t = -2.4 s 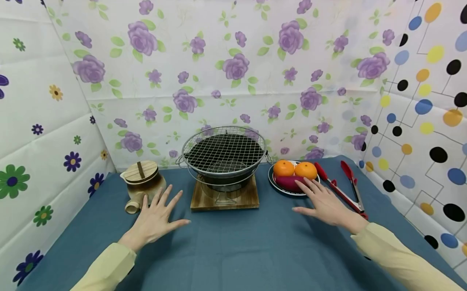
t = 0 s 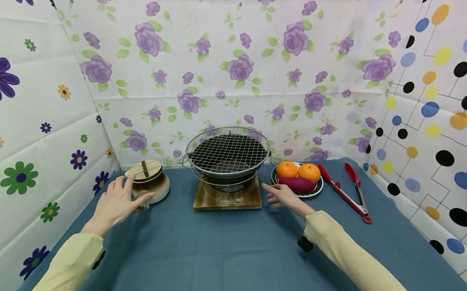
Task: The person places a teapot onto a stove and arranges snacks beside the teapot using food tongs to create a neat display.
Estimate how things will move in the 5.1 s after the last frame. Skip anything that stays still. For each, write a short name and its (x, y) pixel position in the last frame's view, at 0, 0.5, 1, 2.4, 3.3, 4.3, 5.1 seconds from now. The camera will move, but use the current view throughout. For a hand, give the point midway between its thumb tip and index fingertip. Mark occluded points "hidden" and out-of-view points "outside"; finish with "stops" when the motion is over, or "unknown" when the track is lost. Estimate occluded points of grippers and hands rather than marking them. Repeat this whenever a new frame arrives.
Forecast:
left hand: (143, 183) (139, 187) (141, 188) (145, 192) (144, 195) (143, 195) (137, 198)
right hand: (262, 186) (261, 187) (259, 188) (254, 195) stops

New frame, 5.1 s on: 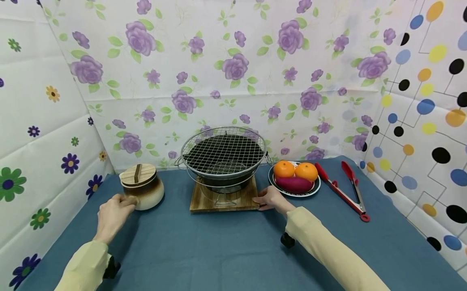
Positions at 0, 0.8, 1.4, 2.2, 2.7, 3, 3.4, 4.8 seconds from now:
ceramic teapot with wooden lid: (142, 187) (137, 168) (136, 153) (148, 138) (163, 127) (171, 124) (178, 122) (200, 125)
left hand: (131, 202) (122, 185) (119, 171) (130, 155) (148, 146) (156, 142) (162, 139) (183, 138)

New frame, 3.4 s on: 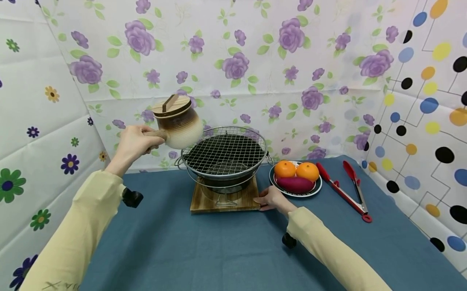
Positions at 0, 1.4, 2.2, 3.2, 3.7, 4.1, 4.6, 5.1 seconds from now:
ceramic teapot with wooden lid: (178, 122) (200, 125) (204, 127) (207, 128) stops
left hand: (162, 139) (183, 138) (186, 139) (189, 139) stops

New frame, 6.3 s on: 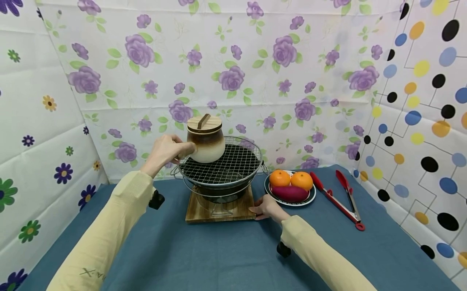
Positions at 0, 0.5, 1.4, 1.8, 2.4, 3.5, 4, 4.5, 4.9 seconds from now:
left hand: (189, 148) (186, 145) (175, 140) (166, 138) (154, 148) (161, 171) (169, 178) (174, 185) (178, 190)
right hand: (248, 207) (248, 207) (248, 207) (248, 207) (248, 206) (248, 207) (250, 206) (254, 201) (260, 194)

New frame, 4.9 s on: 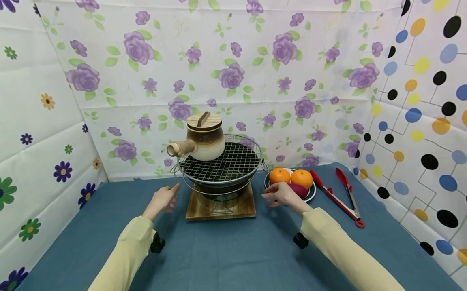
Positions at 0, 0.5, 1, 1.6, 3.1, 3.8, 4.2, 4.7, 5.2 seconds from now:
left hand: (178, 188) (184, 192) (186, 196) (189, 200) (192, 206) stops
right hand: (260, 192) (271, 181) (287, 174) (306, 174) (336, 195) (335, 200) stops

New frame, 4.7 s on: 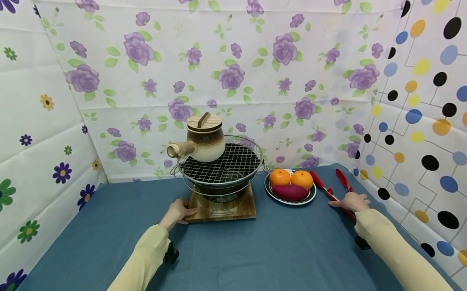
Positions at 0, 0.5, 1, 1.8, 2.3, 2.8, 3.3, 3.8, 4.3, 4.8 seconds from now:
red food tongs: (342, 198) (342, 196) (349, 193) (346, 182) (340, 180) (336, 179) (337, 182) (335, 182) stops
right hand: (334, 202) (335, 201) (340, 198) (340, 181) (337, 179) (338, 185) (337, 187) (333, 182) (331, 185) (329, 186)

